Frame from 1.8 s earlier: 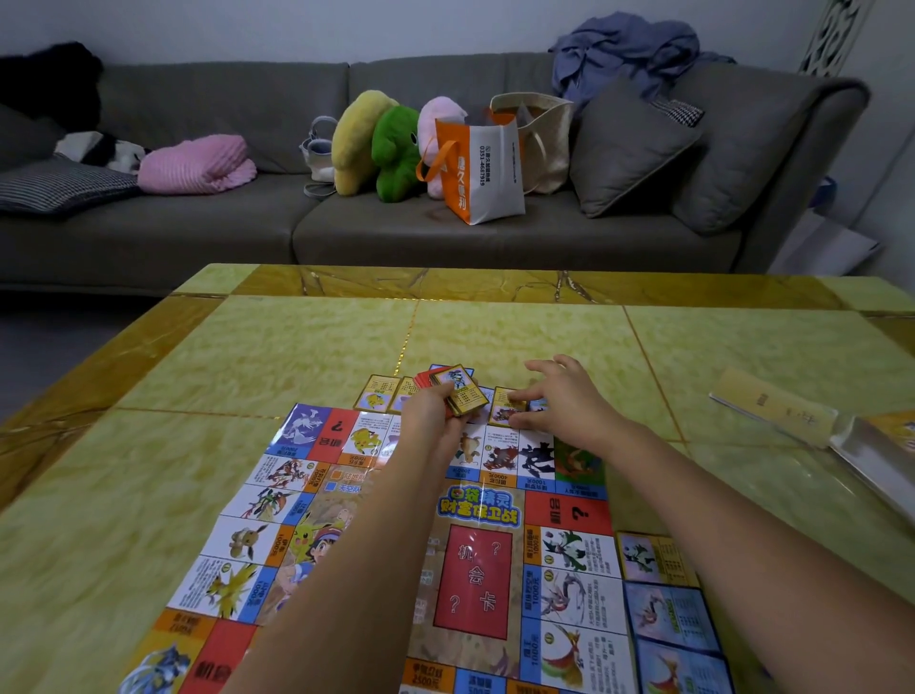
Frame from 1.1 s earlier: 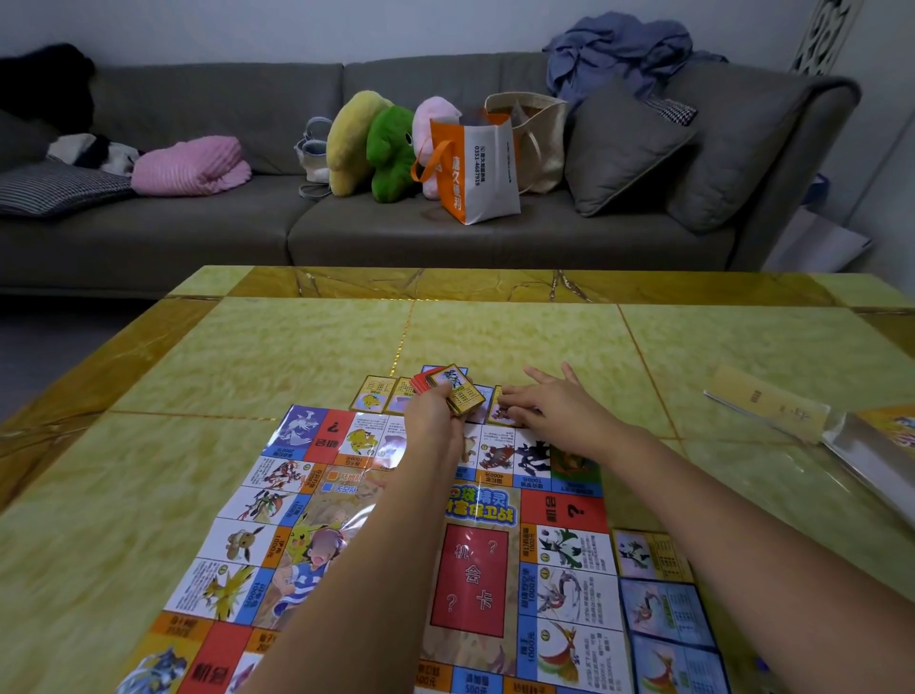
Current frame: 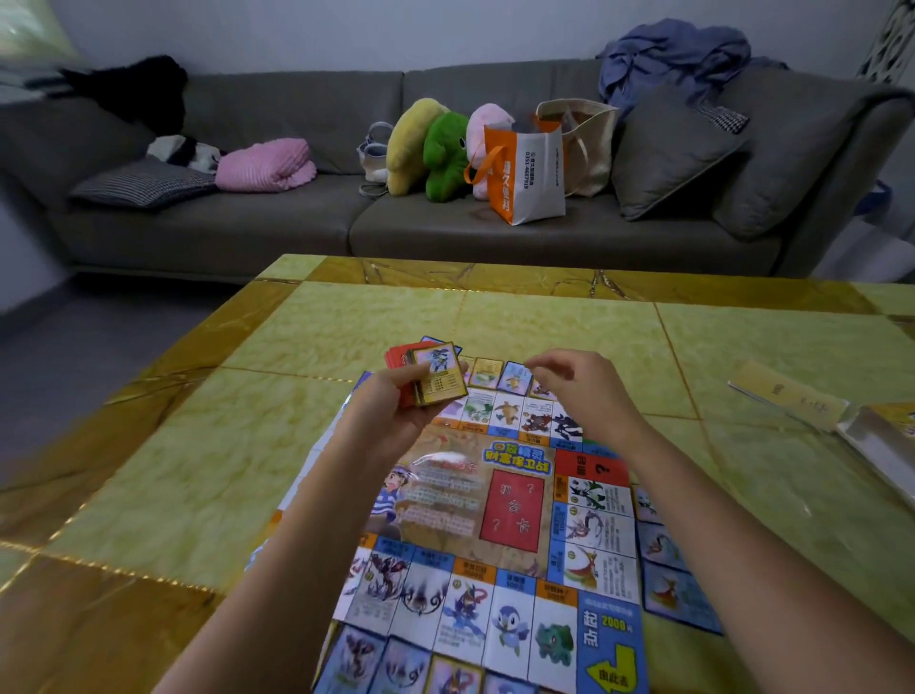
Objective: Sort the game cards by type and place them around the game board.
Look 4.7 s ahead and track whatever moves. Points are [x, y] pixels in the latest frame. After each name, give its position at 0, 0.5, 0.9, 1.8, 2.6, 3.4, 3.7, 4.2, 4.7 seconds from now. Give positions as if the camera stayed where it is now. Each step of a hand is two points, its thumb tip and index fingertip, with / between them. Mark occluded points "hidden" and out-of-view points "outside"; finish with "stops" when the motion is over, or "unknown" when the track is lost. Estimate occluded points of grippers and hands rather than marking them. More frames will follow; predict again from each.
stack of game cards: [423, 372] [326, 481] [293, 497] [222, 501] [213, 505] [182, 526] [211, 524] [255, 557] [278, 581]
yellow card with blue creature: [437, 373] [360, 497] [333, 521] [392, 507] [379, 529] [330, 542] [317, 541] [367, 517] hidden
blue card with yellow bird: hidden hidden hidden [239, 503] [231, 508] [205, 529] [239, 547] [261, 606] [280, 635]
yellow Eevee card: hidden hidden hidden hidden hidden hidden hidden [253, 560] [272, 585]
left hand: [430, 370]/[446, 364] [356, 487]/[361, 472] [307, 503]/[337, 493] [228, 494]/[241, 481] [222, 496]/[240, 479] [193, 518]/[206, 504] [226, 534]/[250, 512] [260, 591]/[291, 555] [284, 610]/[314, 574]
right hand: [536, 368]/[524, 363] [395, 476]/[388, 487] [340, 511]/[357, 515] [405, 503]/[406, 479] [407, 510]/[390, 498] [361, 527]/[347, 514] [350, 524]/[338, 510] [397, 501]/[386, 504] [347, 515]/[318, 503]

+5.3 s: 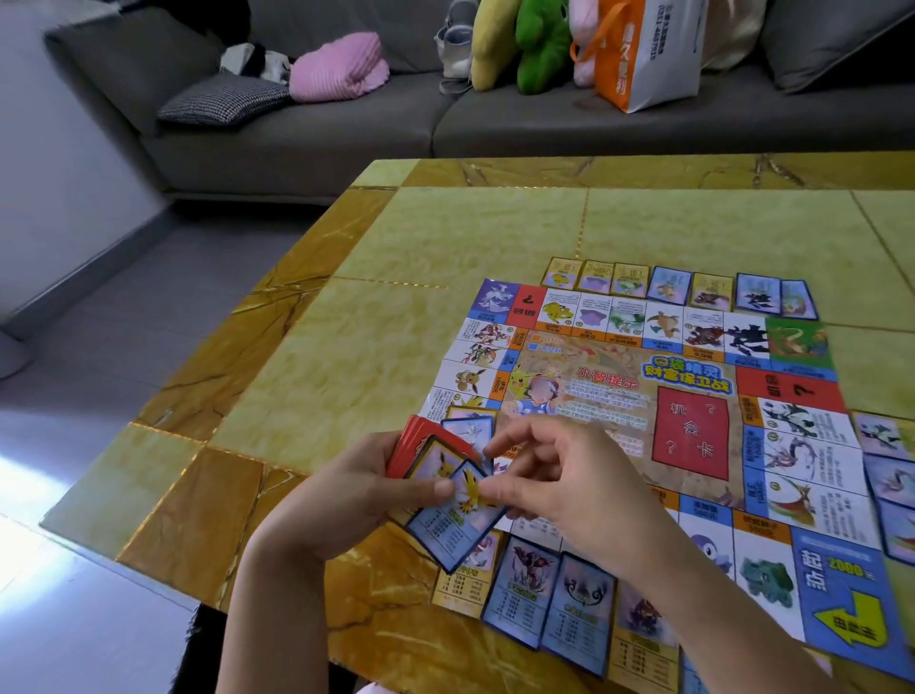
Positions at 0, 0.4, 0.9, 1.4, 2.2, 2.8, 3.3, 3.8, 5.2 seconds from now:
stack of game cards: [436, 462] [356, 420] [337, 415] [307, 413] [307, 413] [306, 412] [322, 409] [330, 394] [391, 409]
blue card with yellow bird: [457, 517] [540, 433] [468, 369] [394, 383] [396, 395] [401, 392] stops
yellow Eevee card: [433, 467] [366, 429] [348, 420] [316, 416] [315, 414] [315, 415] [329, 411] [363, 401] [628, 429]
blue card with orange-black creature: hidden hidden hidden hidden hidden hidden hidden [320, 397] [402, 422]
left hand: [465, 496]/[471, 462] [382, 414]/[386, 398] [358, 403]/[367, 391] [321, 393]/[330, 384] [321, 392]/[328, 389] [321, 393]/[328, 388] [324, 389]/[344, 384] [361, 397]/[356, 372] [401, 391]/[416, 377]
right hand: [475, 486]/[483, 456] [563, 424]/[527, 389] [488, 352]/[490, 355] [404, 374]/[422, 376] [393, 402]/[391, 382] [402, 392]/[371, 372] [397, 384]/[360, 359] [368, 341]/[387, 350] [668, 422]/[648, 401]

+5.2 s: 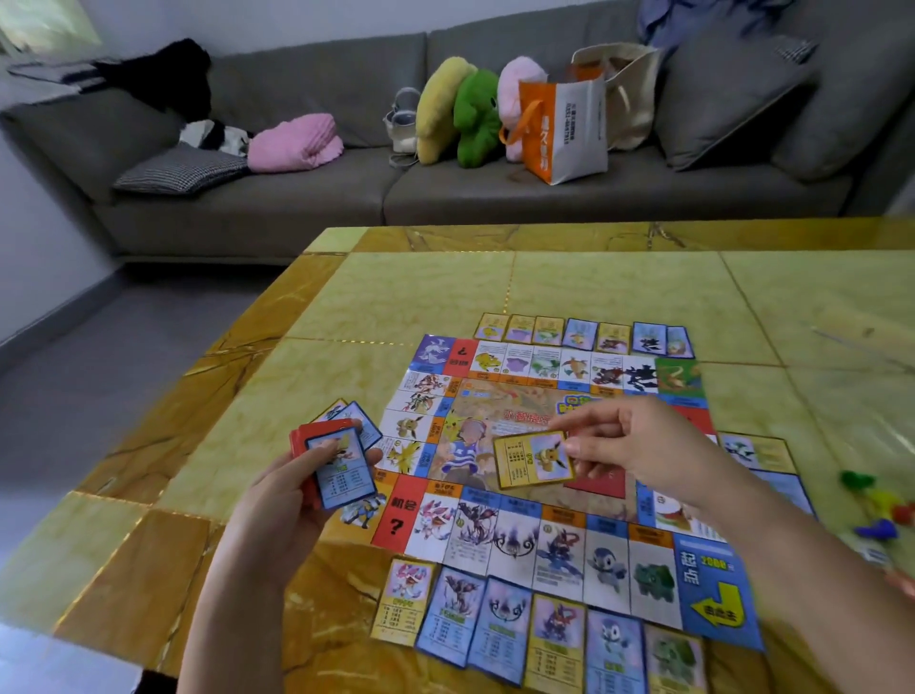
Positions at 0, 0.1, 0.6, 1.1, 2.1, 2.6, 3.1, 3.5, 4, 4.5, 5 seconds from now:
stack of game cards: [332, 456] [331, 454] [408, 450] [542, 459] [547, 445] [511, 439] [422, 418] [444, 424] [535, 454] [558, 465] [567, 478]
yellow Eevee card: [533, 459] [552, 459] [697, 454] [854, 402] [780, 401] [748, 414] [632, 420] [628, 447] [610, 507] [618, 506] [631, 492]
blue card with orange-black creature: [342, 468] [339, 465] [431, 473] [567, 491] [573, 489] [551, 486] [471, 458] [494, 465] [576, 523] [623, 526] [671, 530]
yellow card with red-white creature: hidden hidden hidden hidden [572, 441] [537, 435] [449, 409] [470, 418] [567, 462] [588, 472] [583, 496]
left hand: [340, 439]/[355, 426] [340, 434]/[353, 422] [441, 450]/[436, 436] [590, 474]/[566, 446] [557, 466]/[553, 465] [535, 465]/[525, 446] [469, 437]/[459, 414] [484, 447]/[475, 423] [582, 488]/[572, 456] [605, 482]/[604, 462] [608, 496]/[596, 488]
right hand: [564, 451]/[548, 434] [583, 449]/[566, 434] [726, 438]/[708, 425] [894, 413]/[895, 380] [774, 424]/[770, 396] [748, 440]/[752, 404] [622, 444]/[627, 380] [631, 444]/[628, 415] [620, 487]/[623, 482] [628, 487]/[631, 494] [651, 475]/[677, 497]

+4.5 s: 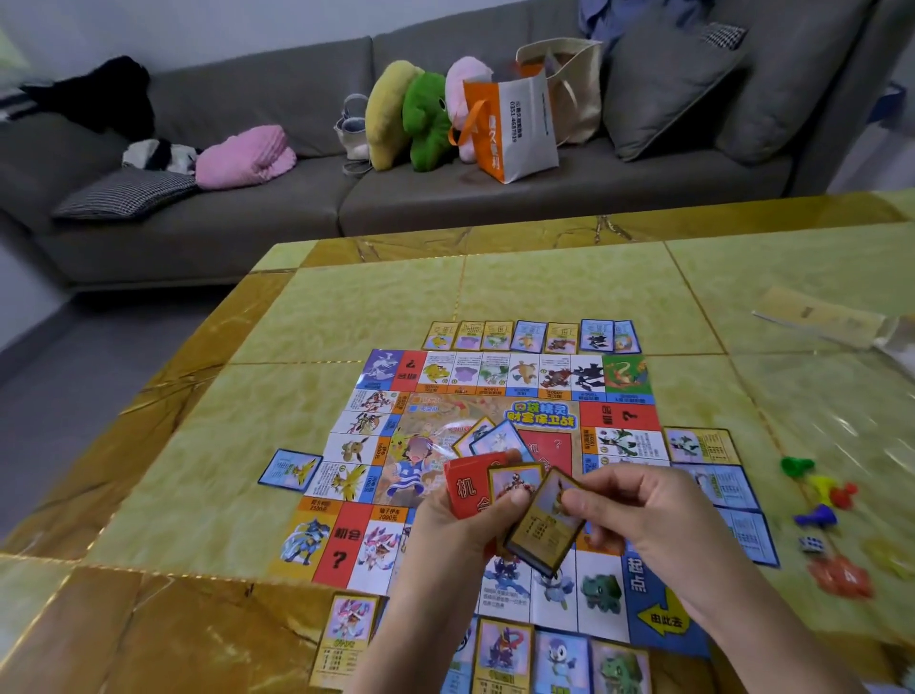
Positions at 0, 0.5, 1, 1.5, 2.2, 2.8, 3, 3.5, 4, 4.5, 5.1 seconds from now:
stack of game cards: [486, 484] [499, 495] [432, 477] [446, 484] [204, 494] [201, 498] [196, 497] [182, 494] [162, 492] [171, 490] [190, 484]
yellow Eevee card: [549, 521] [562, 504] [484, 449] [497, 460] [263, 453] [257, 455] [254, 456] [235, 453] [212, 444] [220, 442] [242, 451]
blue card with orange-black creature: [554, 543] [599, 542] [567, 469] [588, 450] [448, 438] [424, 448] [370, 408] [292, 415] [287, 416] [292, 417] [225, 424]
yellow card with red-white creature: [516, 488] [516, 512] [447, 480] [460, 488] [219, 489] [215, 490] [211, 491] [198, 490] [179, 486] [187, 483] [208, 483]
left hand: [533, 498]/[533, 476] [538, 511]/[531, 502] [471, 475]/[457, 448] [482, 485]/[466, 469] [238, 474]/[251, 456] [237, 478]/[238, 462] [232, 480]/[231, 465] [213, 477]/[219, 460] [201, 468]/[195, 459] [207, 465]/[198, 457] [226, 468]/[214, 456]
right hand: [558, 500]/[561, 507] [578, 487]/[609, 505] [609, 478]/[603, 438] [617, 464]/[627, 404] [491, 431]/[480, 416] [473, 429]/[467, 430] [416, 398]/[417, 402] [313, 405]/[336, 396] [304, 422]/[318, 402] [306, 419]/[324, 404] [220, 418]/[223, 413]

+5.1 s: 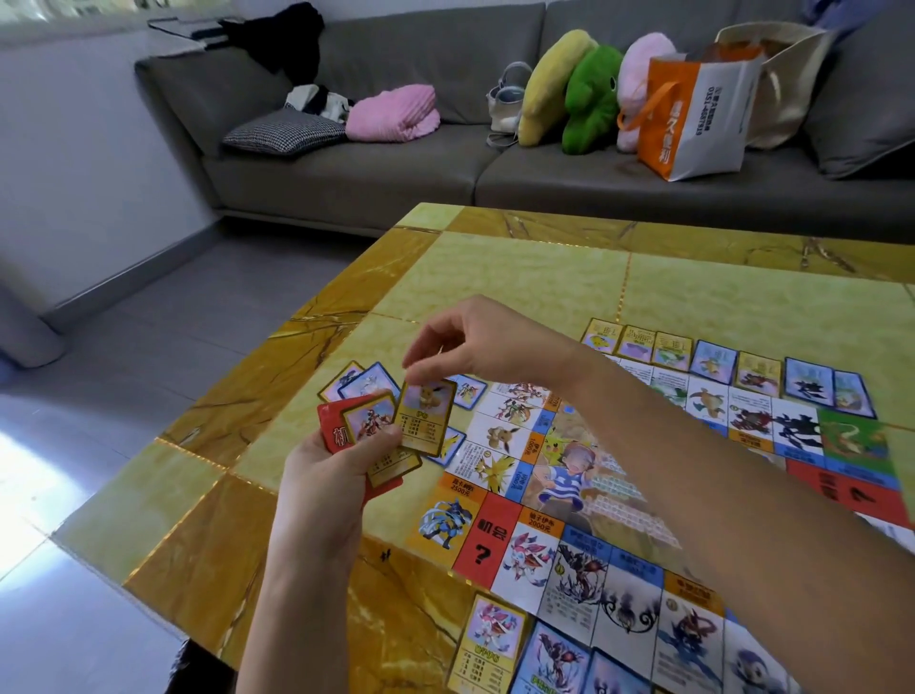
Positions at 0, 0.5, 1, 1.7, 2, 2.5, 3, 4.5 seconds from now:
stack of game cards: [365, 434] [377, 414] [394, 433] [396, 437] [394, 436] [394, 437] [392, 434] [530, 447]
yellow Eevee card: [423, 415] [443, 357] [441, 389] [438, 412] [441, 412] [451, 414] stops
blue card with orange-black creature: [467, 391] [467, 391] [467, 391] [467, 391] [467, 391] [441, 386] [449, 385] [463, 386]
yellow card with red-white creature: [380, 438] [384, 415] [395, 433] [397, 436] [395, 436] [395, 437] [393, 434] [546, 438]
left hand: [401, 427]/[389, 410] [396, 400]/[392, 385] [407, 420]/[412, 416] [410, 422]/[415, 417] [410, 421]/[414, 422] [411, 421]/[414, 422] [407, 418]/[411, 408] [531, 426]/[561, 431]
right hand: [406, 374]/[405, 368] [465, 354]/[469, 354] [454, 378]/[460, 378] [439, 412]/[449, 392] [440, 414]/[448, 392] [458, 381]/[457, 389] [460, 369]/[449, 364] [644, 444]/[622, 397]

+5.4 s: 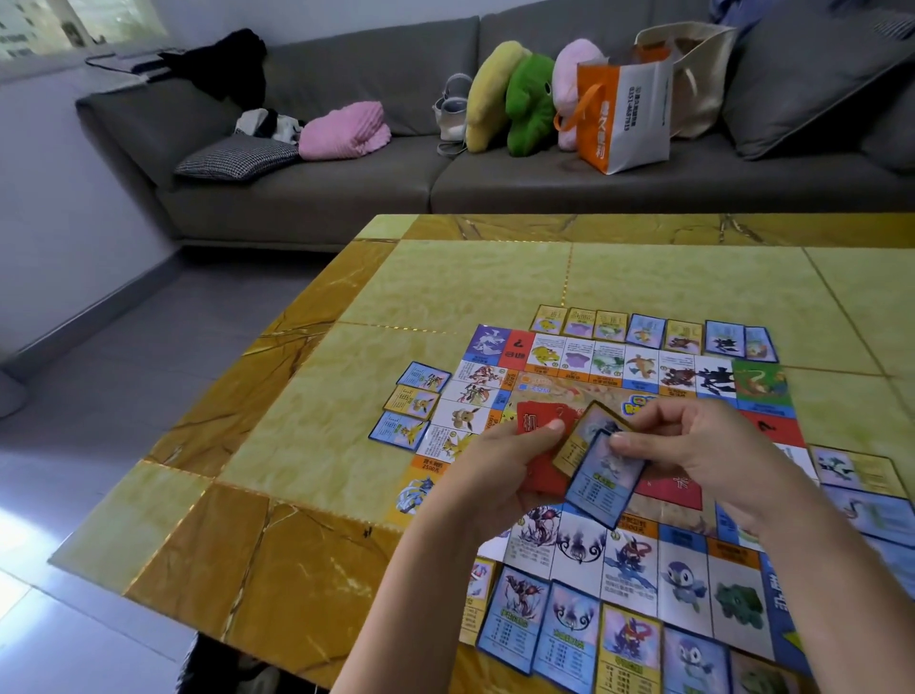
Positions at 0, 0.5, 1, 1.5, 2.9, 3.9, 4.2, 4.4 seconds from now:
stack of game cards: [545, 441] [469, 417] [362, 416] [364, 415] [344, 420] [336, 418] [339, 417] [352, 415]
yellow card with blue creature: [583, 436] [485, 385] [363, 386] [363, 385] [340, 388] [330, 387] [334, 387] [354, 383]
yellow card with red-white creature: [563, 414] [605, 419] [572, 401] [460, 335] [435, 357] [430, 351] [430, 351] hidden
blue card with pale creature: [606, 478] [508, 415] [393, 401] [396, 401] [376, 403] [366, 400] [370, 399] [390, 398]
left hand: [565, 427]/[577, 433] [498, 413]/[502, 407] [385, 404]/[389, 405] [386, 403]/[390, 401] [368, 404]/[368, 404] [360, 403]/[363, 403] [364, 403]/[369, 403] [381, 401]/[380, 399]
right hand: [605, 444]/[622, 440] [630, 394]/[622, 412] [597, 394]/[589, 381] [473, 323]/[478, 328] [440, 353]/[435, 342] [402, 430]/[386, 390] [391, 409]/[383, 376] [393, 355]/[388, 357]

